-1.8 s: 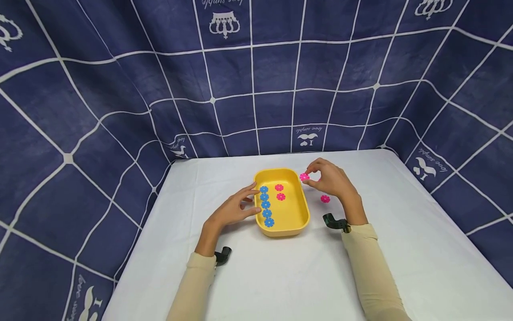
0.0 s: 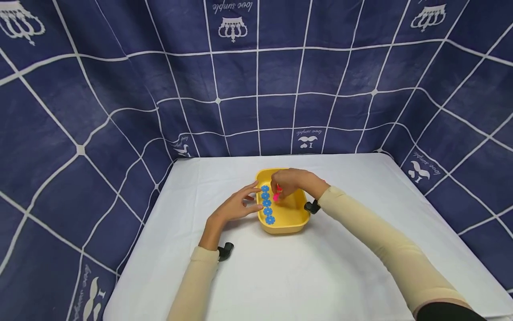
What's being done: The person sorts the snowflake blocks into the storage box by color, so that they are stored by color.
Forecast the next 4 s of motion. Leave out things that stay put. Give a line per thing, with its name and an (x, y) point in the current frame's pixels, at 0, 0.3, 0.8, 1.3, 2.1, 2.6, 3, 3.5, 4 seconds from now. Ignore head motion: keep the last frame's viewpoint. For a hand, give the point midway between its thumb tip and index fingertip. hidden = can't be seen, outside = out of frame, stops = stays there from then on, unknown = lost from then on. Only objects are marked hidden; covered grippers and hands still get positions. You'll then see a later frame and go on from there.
right hand: (275, 200) (279, 202) (282, 207) (281, 202) (279, 196) (283, 174) (281, 178) (285, 181) (310, 175)

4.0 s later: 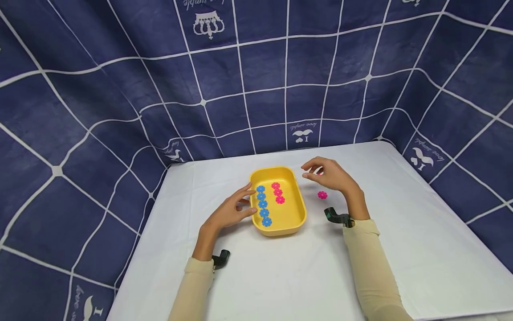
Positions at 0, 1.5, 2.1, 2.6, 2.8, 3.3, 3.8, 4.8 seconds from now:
pink snowflake block: (322, 195) (322, 195) (321, 193) (318, 191) (318, 192) (318, 188) (321, 173) (307, 170)
right hand: (302, 173) (320, 192) (322, 195) (320, 193) (319, 192) (319, 190) (323, 175) (308, 172)

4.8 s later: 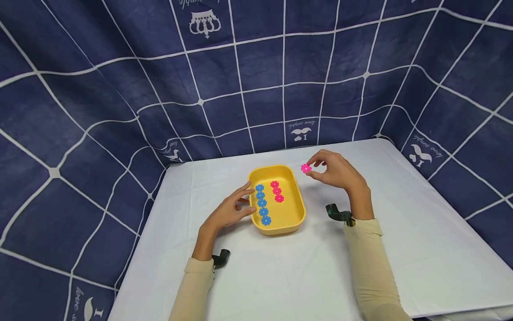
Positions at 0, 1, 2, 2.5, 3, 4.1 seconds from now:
pink snowflake block: (305, 169) (270, 178) (263, 191) (271, 199) (275, 208) (279, 208)
right hand: (307, 171) (269, 181) (261, 193) (269, 202) (272, 210) (267, 202)

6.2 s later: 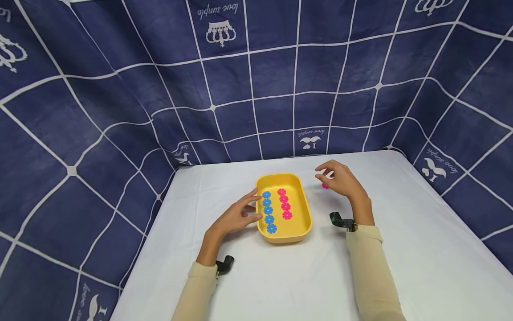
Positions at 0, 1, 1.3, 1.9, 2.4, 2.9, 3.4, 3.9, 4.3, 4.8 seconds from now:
pink snowflake block: (325, 185) (326, 186) (327, 186) (325, 183) (324, 172) (309, 172) (272, 190) (273, 193) (273, 201) (275, 209)
right hand: (315, 175) (326, 187) (327, 187) (325, 185) (324, 173) (307, 173) (271, 193) (271, 196) (271, 205) (274, 212)

